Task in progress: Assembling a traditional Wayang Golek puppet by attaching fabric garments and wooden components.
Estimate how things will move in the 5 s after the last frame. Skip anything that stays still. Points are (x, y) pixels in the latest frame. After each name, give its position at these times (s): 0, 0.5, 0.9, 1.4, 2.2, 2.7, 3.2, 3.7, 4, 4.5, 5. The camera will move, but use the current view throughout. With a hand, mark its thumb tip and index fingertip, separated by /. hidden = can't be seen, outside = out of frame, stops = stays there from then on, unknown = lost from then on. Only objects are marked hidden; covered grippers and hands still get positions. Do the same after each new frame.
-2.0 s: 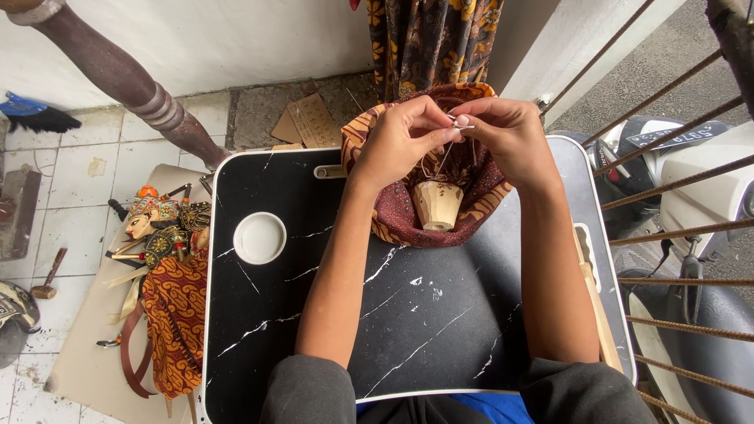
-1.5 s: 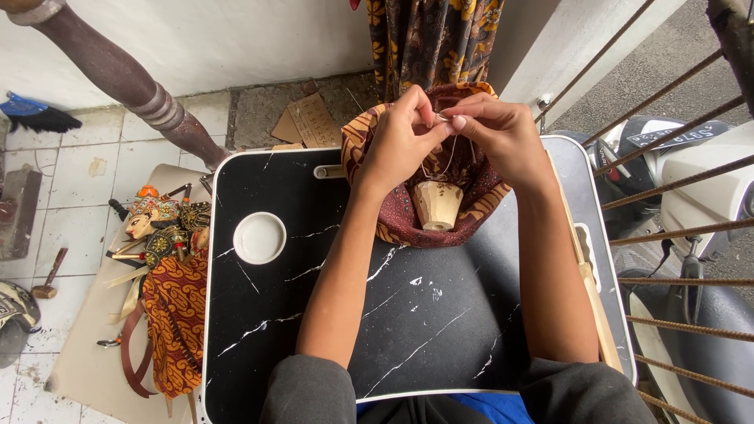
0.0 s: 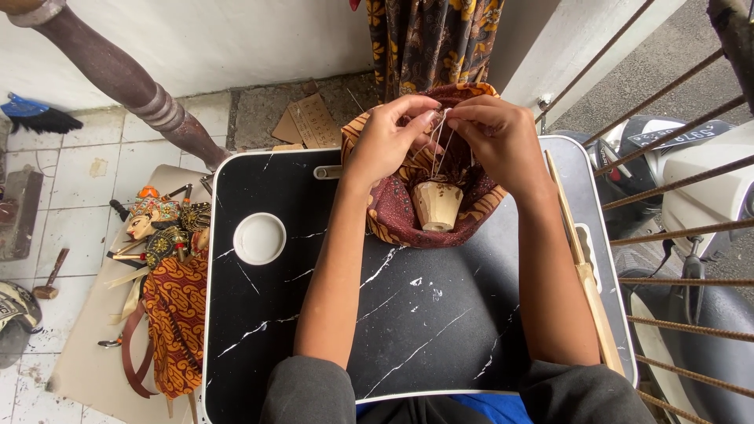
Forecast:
thin white string: (442, 134) (441, 133) (441, 133) (443, 138) (434, 140) (430, 137) (436, 140) (444, 173) (438, 187) (445, 181) (438, 176)
left hand: (432, 115)/(440, 103) (435, 120)/(442, 120) (429, 116)/(432, 119) (444, 115)/(441, 129) (422, 121)/(423, 127) (422, 113)/(420, 126) (413, 118)/(414, 114) (421, 166)/(430, 151) (417, 187)/(414, 173) (441, 172)/(430, 184) (434, 161)/(419, 173)
right hand: (450, 119)/(444, 116) (449, 122)/(445, 119) (448, 123)/(446, 121) (445, 127)/(443, 123) (446, 138)/(444, 135) (446, 159)/(446, 99) (470, 150)/(462, 133) (474, 165)/(455, 147) (455, 186)/(454, 175) (446, 175)/(453, 181) (438, 171)/(468, 183)

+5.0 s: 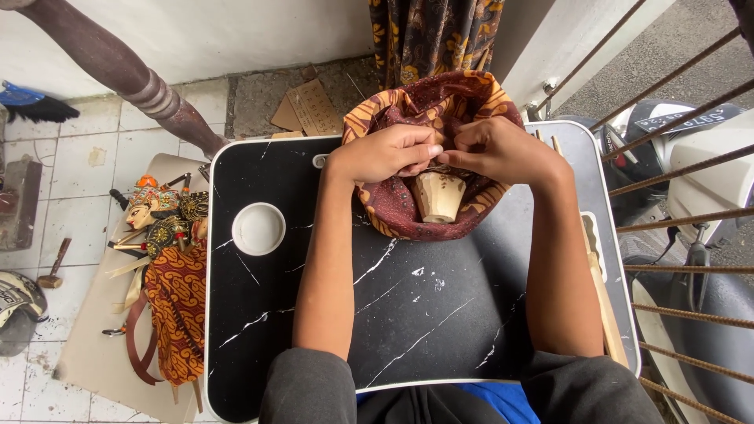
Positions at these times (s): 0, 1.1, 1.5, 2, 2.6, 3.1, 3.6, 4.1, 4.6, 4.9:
thin white string: (439, 165) (453, 161) (447, 163) (449, 149) (447, 137) (446, 140) (449, 138) (449, 146) (446, 154) (444, 154)
left hand: (435, 149)/(420, 162) (441, 136)/(434, 154) (446, 135)/(444, 153) (438, 150)/(448, 148) (441, 146)/(454, 135) (445, 158)/(437, 126) (445, 152)/(435, 120) (447, 152)/(439, 125) (439, 137)/(441, 129) (439, 136)/(440, 128)
right hand: (440, 159)/(471, 172) (472, 134)/(502, 160) (458, 142)/(459, 156) (454, 147)/(448, 143) (452, 138)/(454, 123) (452, 129)/(453, 124) (451, 132)/(446, 127) (447, 130)/(444, 127) (446, 137)/(443, 135) (444, 143)/(444, 138)

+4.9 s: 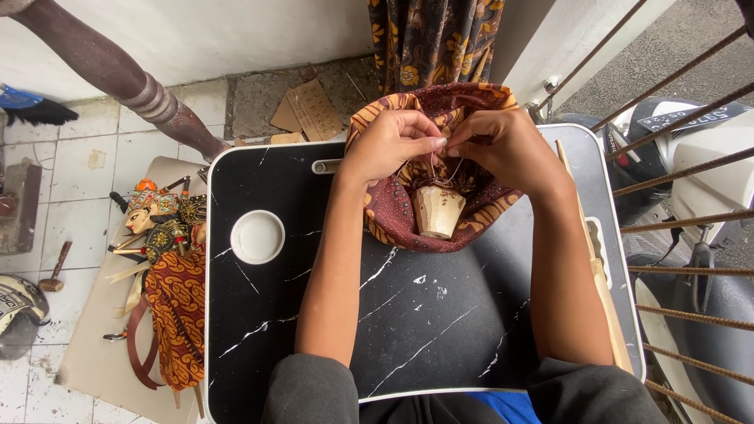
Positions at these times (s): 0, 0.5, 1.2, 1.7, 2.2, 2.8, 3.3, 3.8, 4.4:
thin white string: (445, 163) (443, 158) (446, 158) (450, 165) (441, 190) (441, 194) (441, 199) (451, 196) (453, 193)
left hand: (441, 143)/(441, 135) (438, 146)/(444, 136) (442, 142)/(452, 143) (424, 144)/(419, 149) (422, 167)/(418, 172) (403, 185)/(398, 195) (398, 190)/(395, 198) (411, 181)/(413, 188) (417, 179)/(410, 183)
right hand: (445, 151)/(445, 147) (451, 146)/(446, 139) (452, 149)/(450, 140) (468, 183)/(474, 172) (468, 215)/(469, 206) (473, 210)/(479, 196) (474, 212)/(479, 194) (479, 211)/(482, 200) (492, 211)/(498, 209)

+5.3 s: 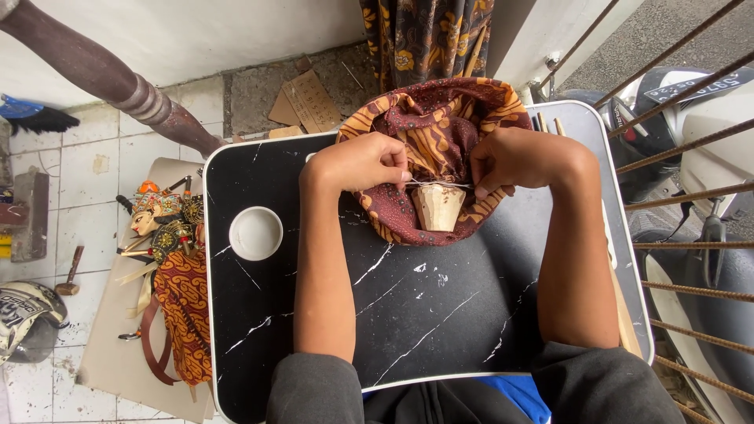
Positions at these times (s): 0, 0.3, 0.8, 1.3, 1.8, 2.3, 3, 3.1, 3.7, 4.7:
wooden puppet body with maroon batik skirt: (436, 171) (434, 170) (435, 170) (438, 195) (439, 197) (437, 199) (437, 204) (435, 205) (446, 194) (446, 194)
thin white string: (439, 184) (448, 201) stops
left hand: (402, 180)/(401, 186) (418, 150)/(420, 147) (426, 117)/(419, 74) (420, 177)/(418, 132) (420, 180)/(415, 127) (423, 199)/(410, 150) (416, 199)/(416, 181) (411, 191)/(408, 175) (442, 87)/(430, 119) outside
right hand: (473, 197)/(476, 184) (467, 166)/(466, 161) (475, 113)/(479, 77) (461, 218)/(455, 133) (454, 204)/(460, 138) (457, 177)/(459, 148) (459, 190)/(454, 173) (460, 190)/(453, 167) (477, 121)/(483, 82) unknown

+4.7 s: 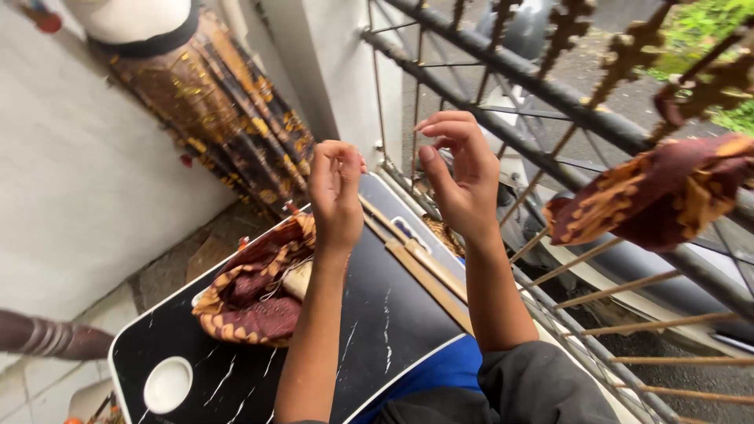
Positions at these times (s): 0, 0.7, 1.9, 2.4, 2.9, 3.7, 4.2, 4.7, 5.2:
painted puppet head with orange crown: hidden outside outside outside (528, 207) (265, 249) (208, 274) (114, 372) (115, 381)
left hand: (351, 152)/(357, 163) (695, 132)/(690, 136) outside outside (535, 264)/(472, 188) (256, 284)/(224, 253) (189, 311)/(160, 283) (92, 411)/(57, 396) outside/(60, 409)
right hand: (423, 145)/(425, 130) outside outside outside (567, 277)/(613, 211) (283, 287)/(281, 227) (225, 303)/(211, 251) (124, 398)/(99, 352) (115, 405)/(98, 364)

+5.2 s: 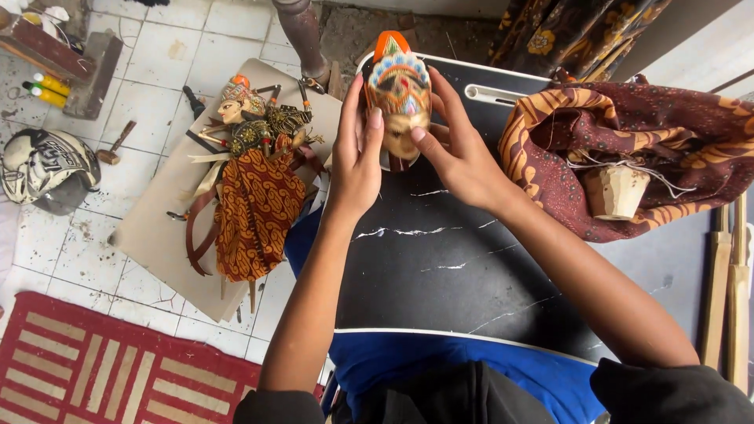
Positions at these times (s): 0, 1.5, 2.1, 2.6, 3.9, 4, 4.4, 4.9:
painted puppet head with orange crown: (398, 100) (454, 117) stops
long tapered wooden rod: (719, 253) (719, 253) (719, 253) (719, 253) (725, 295) (731, 298) outside (677, 213)
left hand: (373, 118)/(360, 79) (453, 126)/(467, 96) outside outside outside outside outside (679, 160)/(695, 101)
right hand: (415, 131)/(429, 70) (515, 143)/(536, 78) outside outside (753, 255)/outside outside outside (730, 171)/(722, 171)

